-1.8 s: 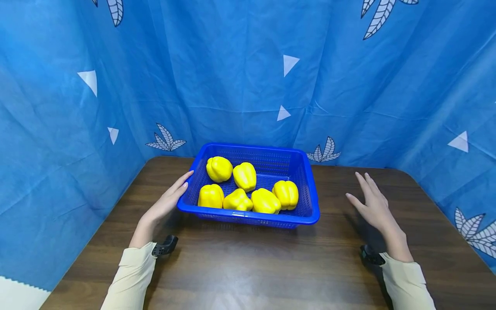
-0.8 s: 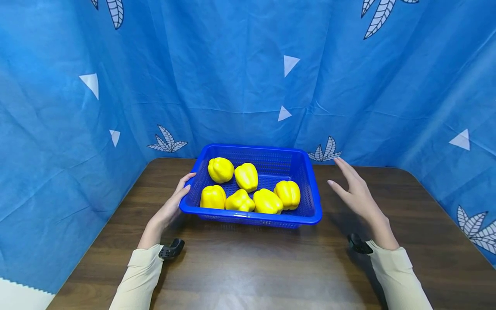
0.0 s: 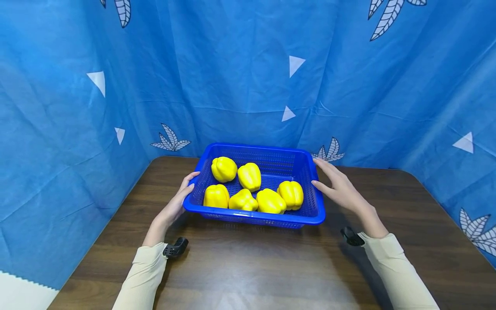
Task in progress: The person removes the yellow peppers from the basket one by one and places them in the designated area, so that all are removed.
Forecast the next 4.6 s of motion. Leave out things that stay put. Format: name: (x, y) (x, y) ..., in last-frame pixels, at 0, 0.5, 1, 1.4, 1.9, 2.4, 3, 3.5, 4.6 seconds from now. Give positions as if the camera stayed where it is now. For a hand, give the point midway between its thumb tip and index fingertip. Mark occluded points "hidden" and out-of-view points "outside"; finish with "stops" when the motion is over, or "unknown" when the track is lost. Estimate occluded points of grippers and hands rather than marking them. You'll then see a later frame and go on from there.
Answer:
yellow bell pepper: (291, 195) (291, 195) (291, 195) (291, 195) (290, 194) (289, 194) (289, 192) (289, 188) (295, 174)
right hand: (314, 171) (304, 176) (295, 181) (290, 185) (287, 194) (286, 196) (286, 193) (288, 190) (296, 174)

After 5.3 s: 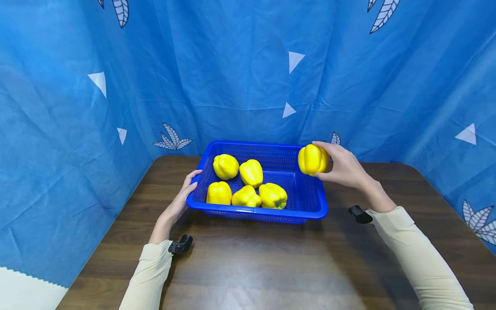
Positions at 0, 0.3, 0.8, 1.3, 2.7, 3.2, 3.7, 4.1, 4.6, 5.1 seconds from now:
yellow bell pepper: (313, 159) (325, 157) (339, 159) (343, 164) (331, 177) stops
right hand: (316, 160) (328, 158) (342, 159) (346, 163) (332, 177) (333, 178) (335, 178) (334, 178) (335, 177) (337, 175)

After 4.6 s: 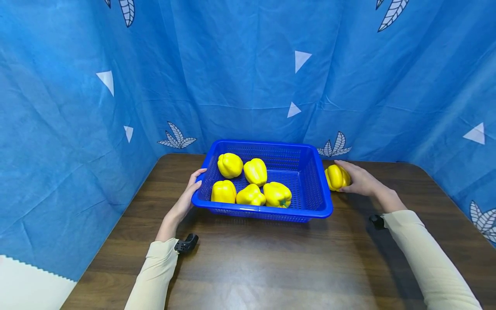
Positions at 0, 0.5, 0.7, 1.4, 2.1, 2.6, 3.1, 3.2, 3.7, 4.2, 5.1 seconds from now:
right hand: (340, 176) (342, 174) (342, 172) (339, 165) (324, 160) (311, 156) (298, 156) (294, 157) (281, 160) (267, 166) (257, 182)

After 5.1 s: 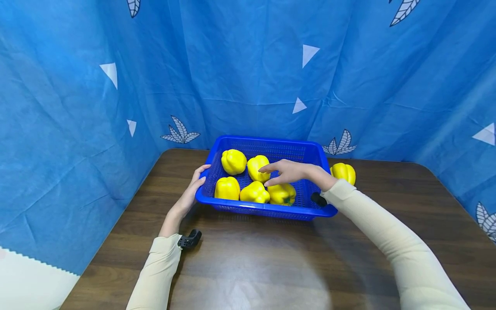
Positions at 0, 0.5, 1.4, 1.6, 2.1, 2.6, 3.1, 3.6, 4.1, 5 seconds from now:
yellow bell pepper: (255, 194) (255, 194) (254, 194) (254, 195) (253, 194) (256, 193) (261, 189) (265, 187) (269, 182) (281, 175)
right hand: (261, 179) (260, 186) (256, 194) (255, 194) (253, 194) (256, 195) (257, 189) (262, 189) (268, 184) (280, 178)

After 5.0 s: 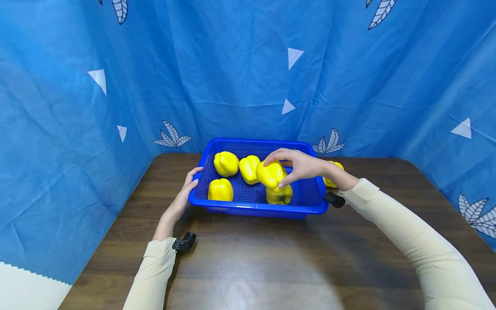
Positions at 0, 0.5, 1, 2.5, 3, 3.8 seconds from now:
yellow bell pepper: (271, 175) (279, 173) (287, 168) (316, 159) (331, 156) (351, 159)
right hand: (271, 177) (280, 173) (289, 169) (320, 160) (335, 156) (356, 159)

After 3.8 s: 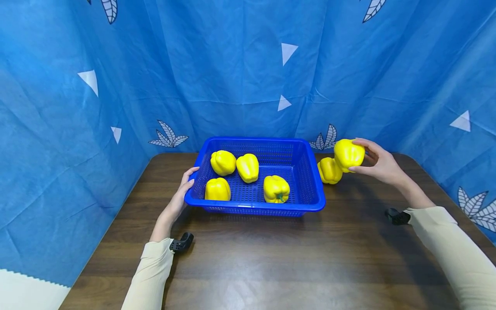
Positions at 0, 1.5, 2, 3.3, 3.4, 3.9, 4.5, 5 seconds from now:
yellow bell pepper: (349, 155) (359, 168) (357, 173) stops
right hand: (354, 155) (364, 167) (361, 173) (361, 170) (362, 170) (362, 166) (357, 162) (351, 160)

